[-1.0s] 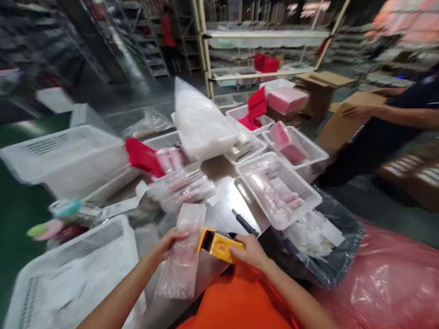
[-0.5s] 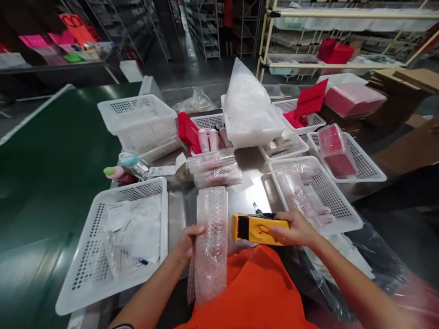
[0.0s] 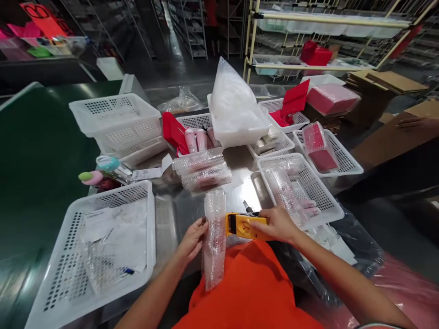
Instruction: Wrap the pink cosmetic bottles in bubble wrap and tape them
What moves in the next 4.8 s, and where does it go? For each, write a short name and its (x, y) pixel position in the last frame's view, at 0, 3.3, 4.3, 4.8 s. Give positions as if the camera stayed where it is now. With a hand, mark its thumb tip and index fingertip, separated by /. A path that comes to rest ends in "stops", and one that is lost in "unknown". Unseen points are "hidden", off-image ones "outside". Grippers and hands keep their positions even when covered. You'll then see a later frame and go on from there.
yellow tape dispenser: (246, 226) (249, 191) stops
long bubble-wrapped pink bundle: (214, 238) hidden (283, 163) (283, 163)

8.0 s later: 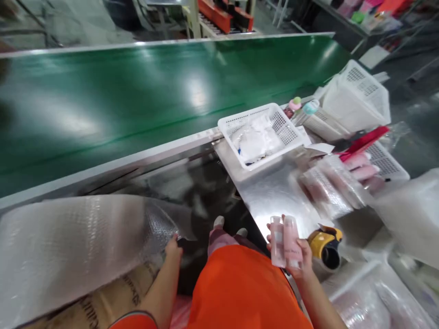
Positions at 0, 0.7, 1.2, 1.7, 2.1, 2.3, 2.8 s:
pair of small pink cosmetic bottles: (285, 241) (339, 275) (284, 216) (280, 209) (274, 198) (275, 197) (277, 204)
long bubble wrap sheet: (86, 247) (252, 234) (256, 219) (268, 206) (271, 200) stops
left hand: (183, 232)/(183, 230) (259, 233)/(259, 232) (257, 234)/(261, 237) (257, 218)/(259, 198) (252, 219)/(258, 198) (252, 219)/(257, 199) (263, 209)/(263, 200)
right hand: (295, 236)/(281, 218) (361, 279)/(330, 251) (281, 214)/(287, 196) (275, 214)/(281, 198) (270, 204)/(273, 189) (270, 203)/(274, 188) (301, 198)/(308, 194)

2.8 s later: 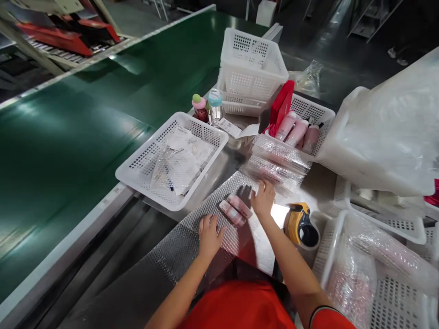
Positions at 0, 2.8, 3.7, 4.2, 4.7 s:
pair of small pink cosmetic bottles: (235, 210) (232, 200) (231, 201) (233, 203) (227, 204)
long bubble wrap sheet: (178, 258) (156, 274) (162, 285) (139, 299) (123, 314)
left hand: (222, 227)/(219, 216) (235, 207)/(236, 210) (230, 208)/(228, 209) unknown
right hand: (252, 192)/(256, 183) (234, 212)/(238, 195) (234, 207)/(237, 196) (236, 208)/(239, 198) (230, 215)/(234, 207)

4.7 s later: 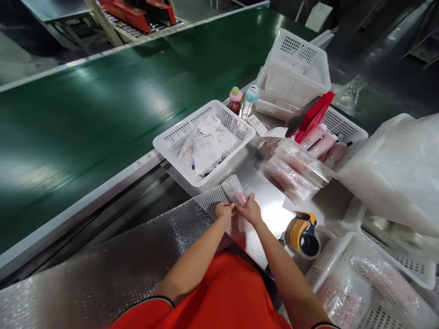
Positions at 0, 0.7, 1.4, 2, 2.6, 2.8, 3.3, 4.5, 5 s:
pair of small pink cosmetic bottles: (239, 196) (224, 202) (255, 199) (255, 197) (235, 205) (235, 205) (247, 200) (255, 198) (251, 199)
long bubble wrap sheet: (154, 251) (141, 254) (173, 239) (172, 236) (160, 243) (161, 241) (172, 234) (176, 234) (176, 234)
left hand: (235, 200)/(232, 203) (219, 207)/(218, 208) (240, 218)/(241, 199) (237, 204)/(240, 192) (228, 214)/(233, 213) (226, 215)/(230, 214) (239, 211)/(238, 199) (237, 225)/(237, 203) (236, 226)/(236, 203)
right hand: (239, 206)/(244, 200) (220, 213)/(227, 205) (249, 209)/(255, 199) (251, 206)/(264, 196) (235, 215)/(234, 206) (232, 215)/(232, 206) (246, 209)/(249, 195) (251, 208)/(260, 190) (244, 208)/(255, 191)

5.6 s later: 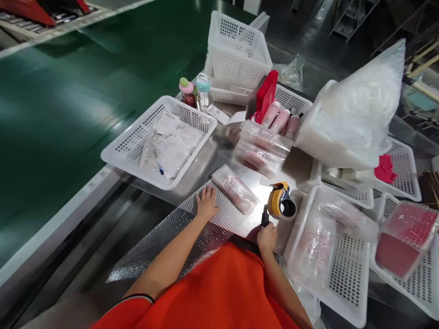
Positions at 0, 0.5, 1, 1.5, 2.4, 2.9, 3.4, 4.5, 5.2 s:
yellow tape dispenser: (281, 202) (281, 202) (281, 202) (281, 202) (281, 202) (281, 202) (281, 202) (240, 190) (236, 203)
pair of small pink cosmetic bottles: (235, 189) (235, 189) (235, 189) (235, 189) (231, 189) (233, 190) (229, 190) (220, 198) (225, 195)
long bubble wrap sheet: (165, 239) (165, 239) (165, 239) (156, 244) hidden hidden hidden hidden hidden
black utility knife: (265, 220) (212, 192) (222, 205) (252, 228) (269, 233) stops
left hand: (218, 207)/(214, 188) (212, 207)/(211, 187) (212, 207)/(209, 187) (210, 213)/(210, 194) (229, 193)/(229, 195) unknown
right hand: (264, 227)/(268, 224) (222, 199)/(223, 198) (232, 213)/(233, 211) (255, 224)/(260, 211) (235, 196)/(230, 185) (234, 197)/(239, 183) (239, 199)/(238, 195) (248, 186)/(247, 197) (241, 205)/(238, 214)

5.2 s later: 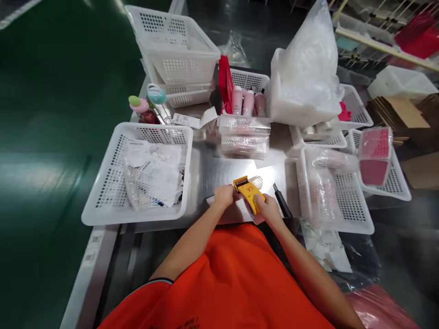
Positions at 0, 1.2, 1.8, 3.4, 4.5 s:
yellow tape dispenser: (250, 195) (249, 206) (246, 199) (294, 172) (304, 175)
pair of small pink cosmetic bottles: (233, 192) (236, 186) (231, 183) (253, 191) hidden
left hand: (240, 198)/(232, 194) (234, 196)/(238, 180) (230, 192)/(227, 179) (247, 186)/(250, 193) (285, 184)/(273, 187)
right hand: (256, 194)/(257, 203) (253, 213)/(250, 217) (250, 206)/(248, 211) (285, 179)/(287, 175) unknown

